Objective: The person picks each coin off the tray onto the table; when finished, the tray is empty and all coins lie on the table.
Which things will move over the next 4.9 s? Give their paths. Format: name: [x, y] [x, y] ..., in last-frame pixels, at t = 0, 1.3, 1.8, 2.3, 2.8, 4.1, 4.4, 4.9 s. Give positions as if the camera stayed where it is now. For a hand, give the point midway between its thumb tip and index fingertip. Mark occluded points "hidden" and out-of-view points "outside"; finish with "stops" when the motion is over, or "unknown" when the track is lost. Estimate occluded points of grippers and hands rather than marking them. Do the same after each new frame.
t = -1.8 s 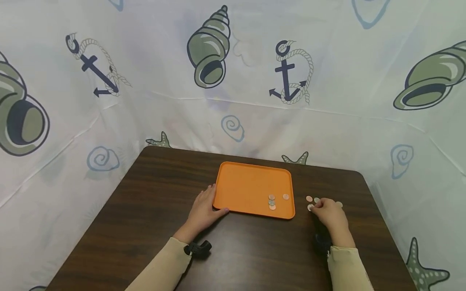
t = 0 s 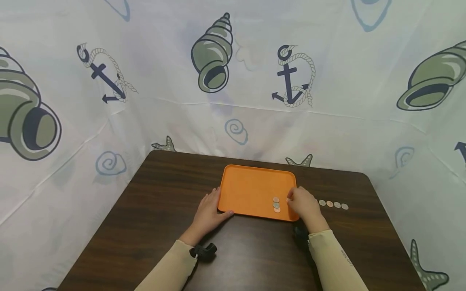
copper coin: [288, 200] [325, 205] [323, 211] stops
right hand: [282, 201] [320, 204] [318, 210] [319, 212] [317, 211] [272, 196] [267, 197] [268, 204]

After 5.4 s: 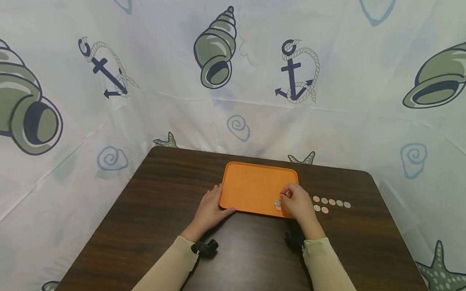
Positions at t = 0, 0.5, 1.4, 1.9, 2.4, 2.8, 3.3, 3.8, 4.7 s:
copper coin: [282, 196] [316, 198] [334, 208] [334, 209] [334, 210] [333, 210] [333, 209] [333, 209] hidden
right hand: [275, 195] [309, 197] [327, 206] [329, 207] [328, 209] [328, 209] [327, 208] [329, 205] [289, 187]

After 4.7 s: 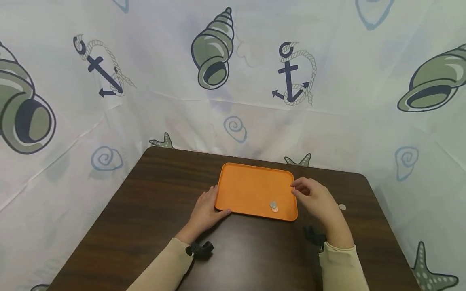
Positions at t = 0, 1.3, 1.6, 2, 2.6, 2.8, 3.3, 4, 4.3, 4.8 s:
silver coin: [273, 205] hidden [270, 206] [272, 207] [296, 195] [315, 197] [343, 205] [336, 211] stops
right hand: [285, 189] [268, 207] [266, 206] [265, 207] [289, 196] [307, 196] [338, 204] [333, 213] [333, 213] [329, 202]

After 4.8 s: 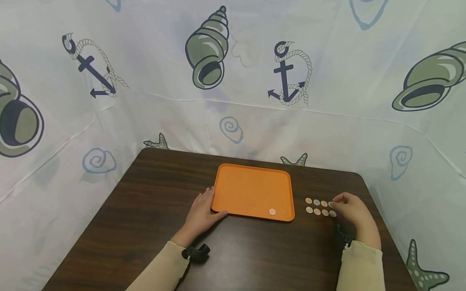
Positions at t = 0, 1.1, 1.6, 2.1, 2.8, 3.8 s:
copper coin: [272, 211] [272, 211] [272, 211] [273, 210] [288, 199] hidden
right hand: [325, 202] [264, 209] [267, 211] [267, 209] [282, 200] unknown

